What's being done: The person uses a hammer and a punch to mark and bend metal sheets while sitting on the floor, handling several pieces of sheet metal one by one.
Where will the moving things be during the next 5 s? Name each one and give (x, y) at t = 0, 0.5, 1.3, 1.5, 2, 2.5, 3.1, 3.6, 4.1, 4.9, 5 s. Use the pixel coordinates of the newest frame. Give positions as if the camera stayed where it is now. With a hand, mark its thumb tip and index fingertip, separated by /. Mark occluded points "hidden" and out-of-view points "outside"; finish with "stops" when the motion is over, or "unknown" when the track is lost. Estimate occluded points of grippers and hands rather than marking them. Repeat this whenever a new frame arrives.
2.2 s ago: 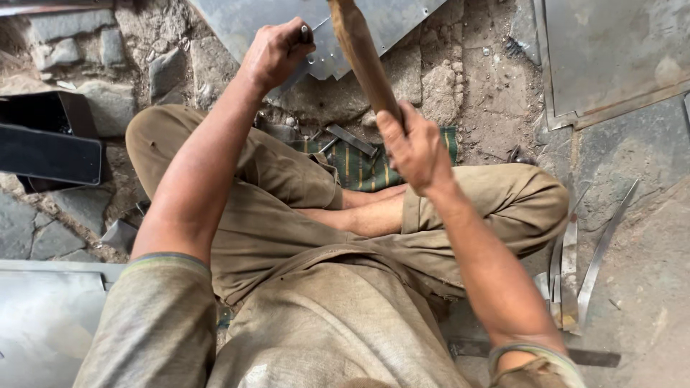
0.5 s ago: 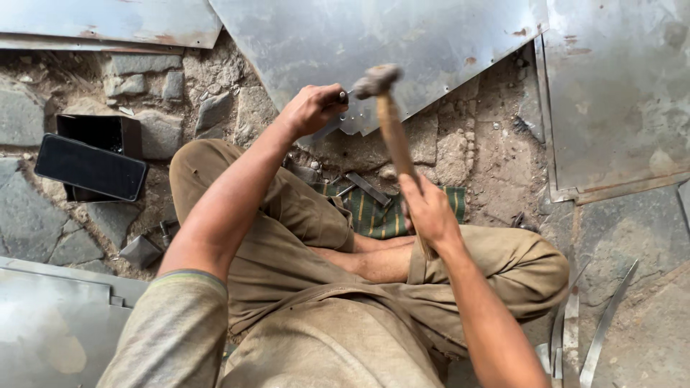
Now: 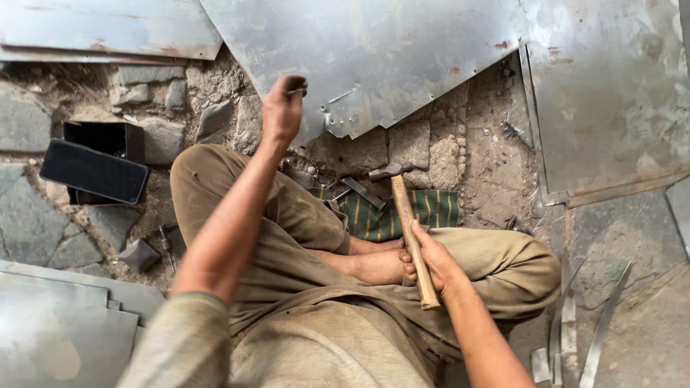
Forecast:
large notched metal sheet: (361, 54) (361, 54) (219, 42) outside outside outside (319, 27) (321, 22) (325, 31) (295, 42) (296, 42)
short thick steel punch: (295, 91) (263, 125) hidden hidden hidden hidden hidden hidden hidden (271, 167) (271, 167)
long thin steel punch: hidden hidden hidden hidden hidden hidden hidden hidden hidden (430, 139) (451, 115)
small steel ring die: hidden hidden hidden hidden (334, 125) (334, 125) (334, 125) (334, 125) (342, 155) hidden hidden
left hand: (304, 93)/(309, 82) (288, 128)/(275, 117) (57, 175)/(54, 150) (171, 57)/(140, 6) (341, 106)/(305, 23) (251, 116)/(258, 108) (238, 67)/(243, 68) (292, 77)/(307, 73) (331, 101)/(333, 97) (379, 139)/(384, 97) (382, 144)/(386, 98)
right hand: (415, 222)/(402, 246) (416, 206)/(434, 193) (365, 170)/(363, 158) (326, 163)/(324, 146) (348, 13)/(352, 31) (406, 106)/(391, 102) (382, 121)/(382, 113) (343, 130)/(355, 135) (333, 154)/(352, 149) (421, 148)/(422, 142) (456, 119)/(457, 113)

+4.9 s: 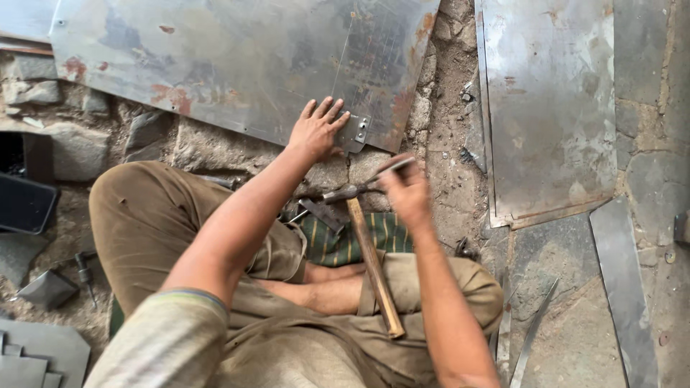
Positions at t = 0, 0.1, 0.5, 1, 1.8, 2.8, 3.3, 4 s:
wooden-handled ball-peen hammer: (371, 257) (371, 257) (371, 257) (371, 257) (371, 257) (371, 257) (371, 257) (392, 257)
large notched metal sheet: (259, 59) (260, 60) (260, 60) (260, 60) (260, 60) (260, 60) (285, 76) (293, 76)
long thin steel punch: (397, 167) (418, 144) (380, 121) (362, 109) (379, 118) (413, 117) (389, 201) (396, 221)
left hand: (341, 153)/(347, 110) (344, 159)/(349, 111) (342, 159)/(348, 110) (349, 157)/(356, 110) (346, 161)/(350, 113) (346, 162)/(350, 111) (293, 143)/(299, 95) (270, 280)/(267, 269)
right hand: (386, 172)/(387, 165) (421, 146)/(422, 140) (389, 121)/(386, 117) (366, 108)/(369, 101) (384, 123)/(383, 121) (417, 121)/(411, 120) (394, 196)/(403, 188) (369, 238)/(371, 232)

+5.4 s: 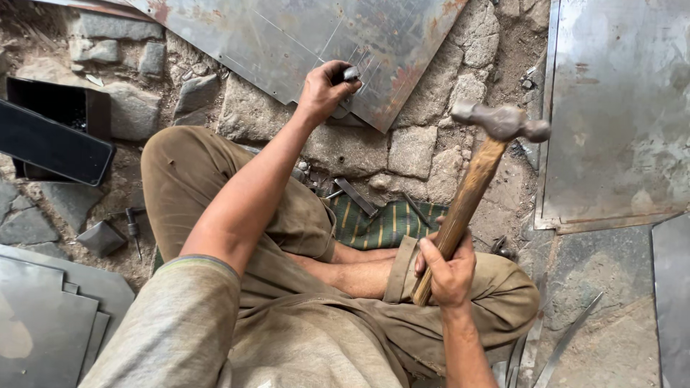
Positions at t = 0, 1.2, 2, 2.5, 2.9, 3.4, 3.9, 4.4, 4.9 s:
wooden-handled ball-peen hammer: (469, 194) (502, 132) (382, 121) (401, 114) (394, 127) (466, 213) (475, 243) stops
large notched metal sheet: (323, 41) (323, 41) (323, 41) (323, 41) (323, 41) (323, 59) (361, 47) (297, 3) outside
short thick steel punch: (349, 75) hidden hidden hidden hidden hidden hidden (282, 97) (270, 110)
left hand: (359, 85)/(353, 72) (369, 112)/(306, 80) (367, 109)/(303, 75) (368, 105)/(305, 73) (370, 105)/(304, 74) (275, 85)/(269, 90) (279, 46)/(283, 51) (285, 66)/(287, 71) (284, 73)/(280, 79)
right hand: (426, 243)/(438, 221) (469, 194)/(461, 169) (389, 144)/(394, 154) (398, 151)/(400, 158) (393, 154)/(400, 162) (467, 241)/(490, 243) (346, 194)/(333, 185) (364, 138)/(367, 130) (382, 103)/(379, 98)

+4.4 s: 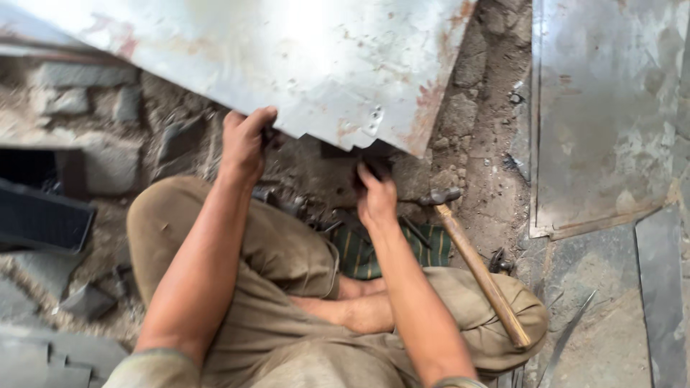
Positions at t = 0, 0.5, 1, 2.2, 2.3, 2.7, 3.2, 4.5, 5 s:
wooden-handled ball-peen hammer: (477, 267) (477, 267) (477, 267) (448, 218) (457, 208) (385, 157) (442, 216) (447, 262) (447, 262)
large notched metal sheet: (280, 54) (306, 38) (302, 42) (294, 75) (294, 80) (301, 82) (307, 95) (304, 25) (323, 24)
left hand: (271, 111)/(273, 115) (270, 116)/(266, 124) (269, 117)/(267, 124) (287, 124)/(246, 125) (285, 125)/(246, 127) (286, 119)/(245, 121) (290, 119)/(249, 122) (289, 107)/(287, 107) (293, 104)/(286, 100)
right hand: (359, 170)/(361, 160) (374, 133)/(371, 126) (374, 127)/(366, 122) (436, 240)/(451, 235) (448, 228)/(448, 223) (382, 173)/(378, 182) (442, 201)/(424, 223) (377, 139)/(371, 131) (378, 136)/(370, 126)

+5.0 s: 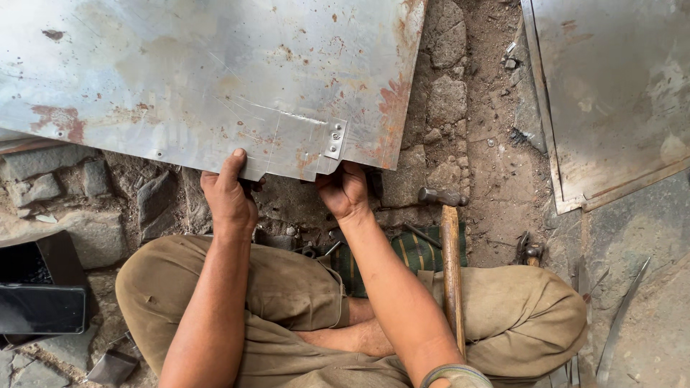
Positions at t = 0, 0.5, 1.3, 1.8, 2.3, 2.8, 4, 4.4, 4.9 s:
wooden-handled ball-peen hammer: (452, 272) (452, 272) (452, 272) (452, 272) (402, 208) (345, 195) (339, 324) (335, 335) (335, 335)
large notched metal sheet: (232, 75) (233, 80) (230, 84) (249, 76) (250, 68) (258, 60) outside outside outside
left hand: (237, 153)/(233, 146) (240, 153)/(238, 150) (239, 153)/(241, 148) (257, 162)/(232, 160) (267, 165)/(232, 170) (267, 162)/(234, 166) (203, 150)/(188, 154) (127, 116)/(130, 115) (108, 128)/(122, 142)
right hand: (346, 155)/(336, 144) (345, 144)/(331, 138) (341, 145)/(334, 137) (444, 238)/(481, 218) (393, 245)/(419, 203) (354, 207)/(369, 177) (357, 271)/(361, 243) (372, 164)/(374, 157) (395, 133)/(392, 135)

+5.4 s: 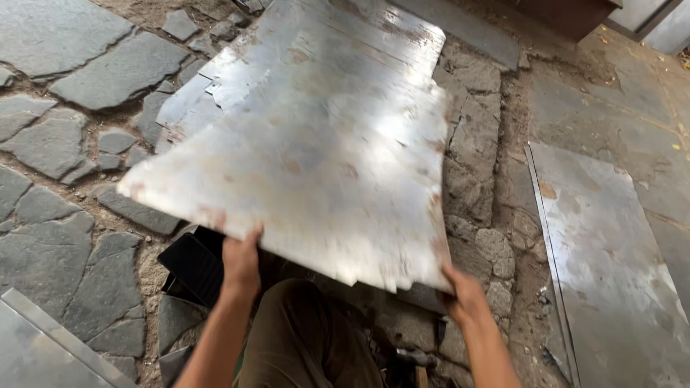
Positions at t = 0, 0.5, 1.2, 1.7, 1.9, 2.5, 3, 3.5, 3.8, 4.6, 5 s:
wooden-handled ball-peen hammer: (420, 377) (420, 377) (420, 377) (420, 377) (420, 377) (420, 377) (420, 377) (420, 377) (420, 377) (420, 377) (400, 319)
large notched metal sheet: (313, 178) (315, 118) (315, 118) (315, 118) (315, 118) (315, 118) (315, 118) (315, 118) (315, 118) (315, 118) hidden
rectangular metal sheet with folded edge: (609, 269) (609, 269) (609, 269) (556, 332) (549, 334) (582, 331) (614, 319) (568, 354) (518, 318) (426, 202) (431, 216)
left hand: (258, 228)/(254, 219) (295, 207)/(283, 191) unknown
right hand: (449, 269)/(441, 271) (392, 257)/(398, 247) outside outside outside (526, 383)/outside outside outside outside (455, 316)/(454, 317) (396, 357)/(415, 336)

